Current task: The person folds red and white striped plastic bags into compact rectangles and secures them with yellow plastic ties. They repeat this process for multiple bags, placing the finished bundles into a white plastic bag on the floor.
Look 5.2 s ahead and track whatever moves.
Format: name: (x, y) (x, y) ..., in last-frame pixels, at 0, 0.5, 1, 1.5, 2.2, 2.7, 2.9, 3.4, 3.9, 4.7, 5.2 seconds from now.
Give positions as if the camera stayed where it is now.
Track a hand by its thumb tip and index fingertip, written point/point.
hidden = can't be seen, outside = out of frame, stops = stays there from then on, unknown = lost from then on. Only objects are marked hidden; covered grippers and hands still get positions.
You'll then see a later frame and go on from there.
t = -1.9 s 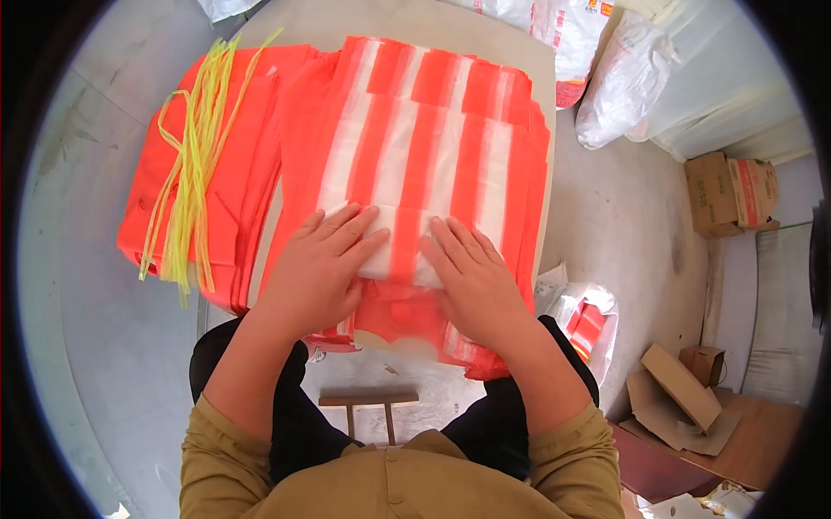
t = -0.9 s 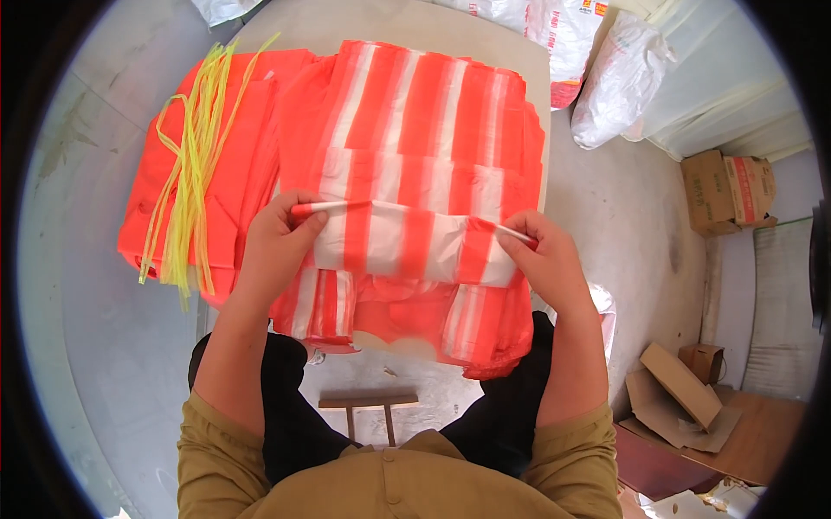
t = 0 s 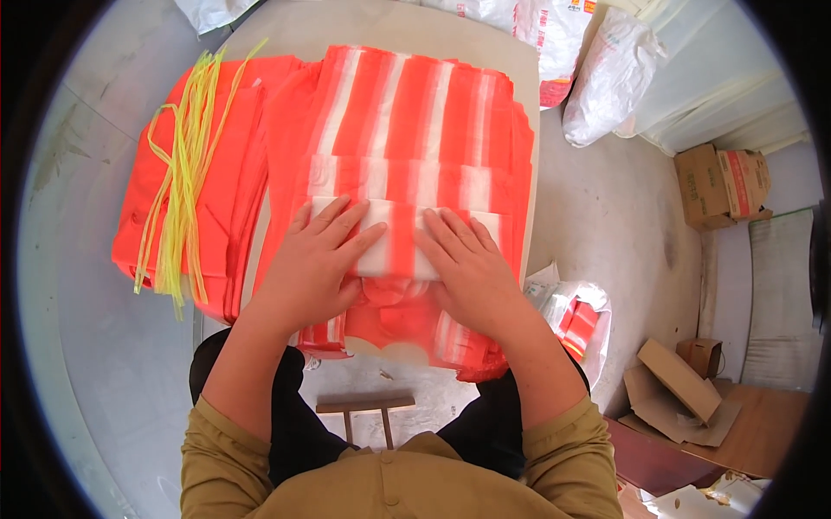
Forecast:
red and white striped plastic bag: (404, 227) (401, 231) (390, 225) (394, 217) (391, 219) (436, 198) (447, 178) (412, 231) (418, 228) (485, 195) (421, 230)
yellow plastic tie: hidden hidden hidden hidden hidden hidden hidden hidden (191, 177) (316, 170) (364, 186)
left hand: (348, 276)/(379, 226) (323, 265)/(344, 236) (300, 226)/(304, 203) (355, 252)/(383, 213) (351, 241)/(369, 208) (334, 239)/(353, 211) (373, 260)/(382, 231) (397, 296)/(402, 242) (222, 227)/(207, 210) (321, 204)/(343, 198) (415, 265)/(383, 223)
right hand: (444, 276)/(420, 233) (458, 272)/(438, 246) (471, 216)/(473, 195) (433, 241)/(406, 208) (415, 236)/(399, 209) (536, 187)/(545, 159) (560, 173)/(559, 154) (411, 241)/(420, 201) (423, 238)/(431, 204) (491, 187)/(495, 152) (432, 231)/(452, 185)

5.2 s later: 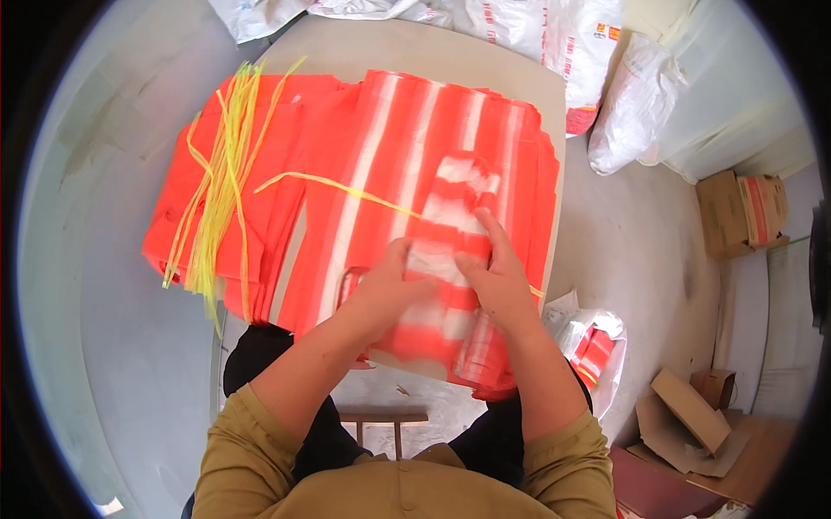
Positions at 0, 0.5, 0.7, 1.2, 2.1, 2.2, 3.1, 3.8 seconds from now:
red and white striped plastic bag: (448, 253) (456, 253) (464, 250) stops
yellow plastic tie: (396, 208) (401, 221) (410, 228) (417, 231) (504, 249) (471, 233) (451, 242) (454, 239)
left hand: (440, 286)/(411, 244) (438, 285)/(423, 230) (441, 288)/(432, 225) (427, 268)/(431, 232) (422, 241)/(434, 239) (428, 254)/(434, 249) (441, 248)/(442, 237) (436, 234)/(435, 224)
right hand: (458, 254)/(478, 212) (517, 263)/(512, 239) (541, 264)/(537, 258) (560, 273)/(562, 278) (545, 240)/(524, 244) (514, 241)/(499, 233) (466, 252)/(460, 232) (481, 237)/(483, 234)

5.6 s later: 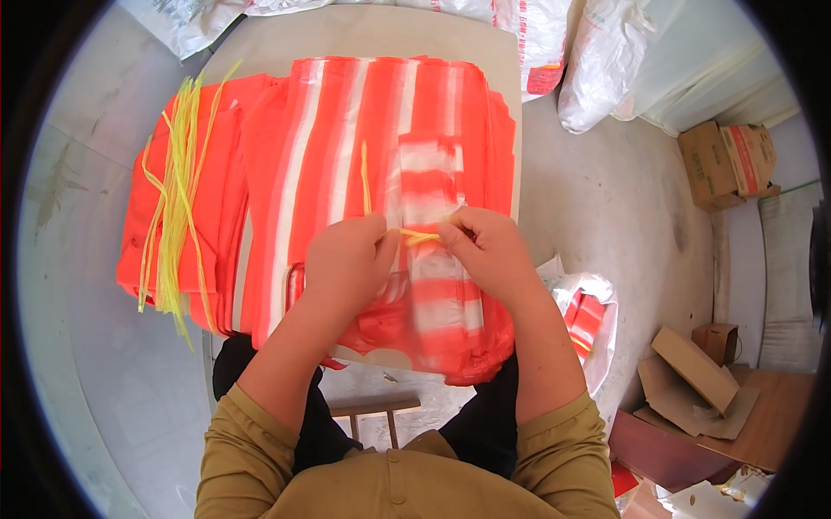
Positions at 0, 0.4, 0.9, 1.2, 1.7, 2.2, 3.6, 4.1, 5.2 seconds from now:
red and white striped plastic bag: (436, 247) (433, 245) (427, 244) (427, 246) (425, 246) (425, 247) (427, 250) (429, 250) (404, 258)
yellow plastic tie: (418, 236) (413, 245) (436, 245) (439, 239) (433, 245) (428, 239) (429, 241) (428, 240) (408, 279)
left hand: (393, 236)/(376, 244) (430, 270)/(428, 260) (407, 250)/(420, 223) (412, 248)/(414, 235) (410, 249)/(410, 241) (415, 251)/(409, 245) (376, 230)/(374, 227) (408, 273)/(408, 248) (376, 243)/(389, 246)
right hand: (440, 234)/(445, 237) (431, 244)/(435, 238) (426, 247)/(427, 246) (427, 246)/(427, 244) (428, 251)/(428, 246) (437, 244)/(423, 224) (458, 260)/(451, 253) (461, 242)/(458, 211) (410, 245)/(435, 195)

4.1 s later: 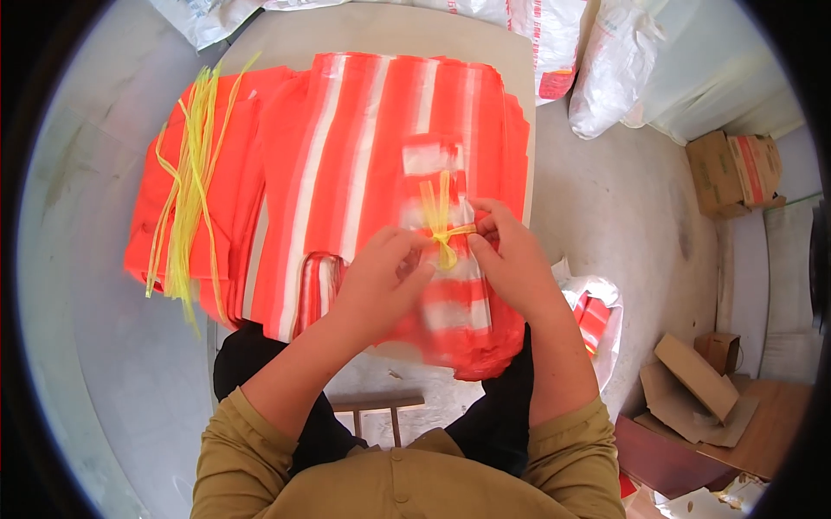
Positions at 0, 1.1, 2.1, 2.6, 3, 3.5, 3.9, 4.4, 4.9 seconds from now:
red and white striped plastic bag: (444, 244) (419, 251) (396, 248) (584, 242) (590, 324) (557, 333) (560, 337) (569, 332) hidden
yellow plastic tie: (443, 235) (423, 273) (398, 255) (580, 232) (591, 321) (557, 332) (559, 335) (566, 337) hidden
left hand: (423, 266)/(424, 242) (393, 235)/(405, 239) (338, 201)/(345, 196) (330, 199)/(345, 189) (317, 203)/(331, 193) (323, 206)/(335, 194) (326, 207)/(337, 200) (338, 205)/(347, 201) (277, 199)/(292, 191)
right hand: (476, 238)/(474, 208) (427, 238)/(451, 191) (422, 296)/(417, 263) (608, 282)/(606, 252) (583, 342)/(588, 327) (549, 361)/(565, 349) (541, 369)/(543, 342) (543, 366)/(547, 349) (550, 277)/(552, 243)

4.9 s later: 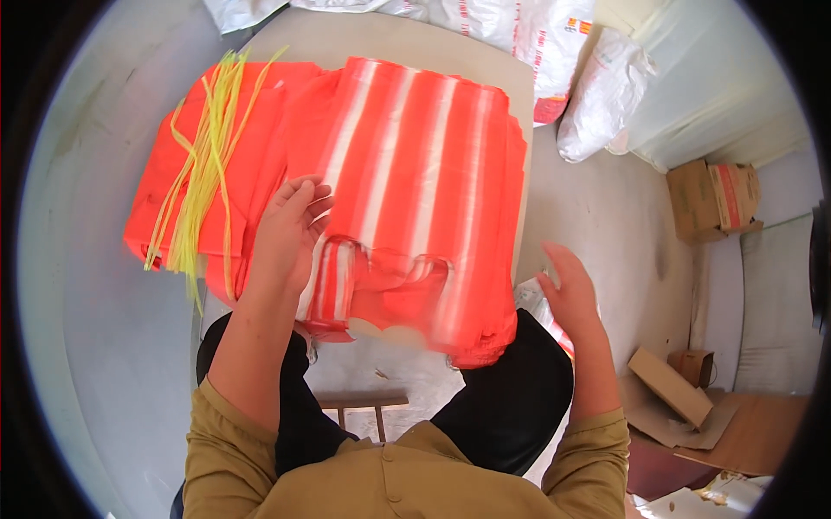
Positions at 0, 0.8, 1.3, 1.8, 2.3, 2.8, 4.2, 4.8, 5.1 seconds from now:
red and white striped plastic bag: (405, 175) (389, 172) (393, 164) (391, 159) (387, 167) (395, 162) (407, 168) stops
left hand: (306, 182)/(319, 177) (347, 197)/(351, 194) (344, 184)/(337, 165) (293, 165)/(307, 162) (304, 257)/(295, 208) (350, 202)/(356, 180) (381, 220)/(393, 199) (377, 216)/(390, 200) (376, 225)/(388, 211)
right hand: (539, 279)/(542, 249) (411, 255)/(404, 243) (419, 218)/(413, 217) (433, 209)/(427, 204) (407, 248)/(404, 238) (406, 269)/(396, 264) (505, 198)/(504, 186) (500, 250)/(481, 223) (506, 300)/(462, 293)

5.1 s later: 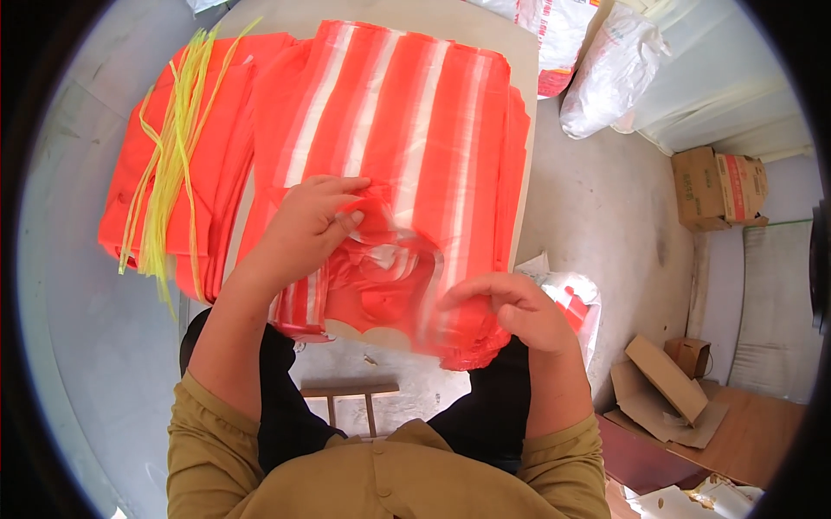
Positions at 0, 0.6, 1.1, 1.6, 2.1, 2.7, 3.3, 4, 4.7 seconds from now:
left hand: (353, 214)/(368, 197) (354, 224)/(363, 212) (354, 226)/(363, 212) (354, 223)/(364, 212) (353, 224)/(363, 211) (364, 256)/(388, 238) (361, 268)/(381, 255) (365, 261)/(389, 248) (374, 242)/(377, 229)
right hand: (501, 312)/(450, 296) (482, 323)/(466, 286) (479, 313)/(454, 283) (476, 348)/(451, 333) (477, 329)/(456, 318) (501, 310)/(483, 299) (402, 217)/(395, 189) (385, 228)/(376, 177) (404, 209)/(392, 175)

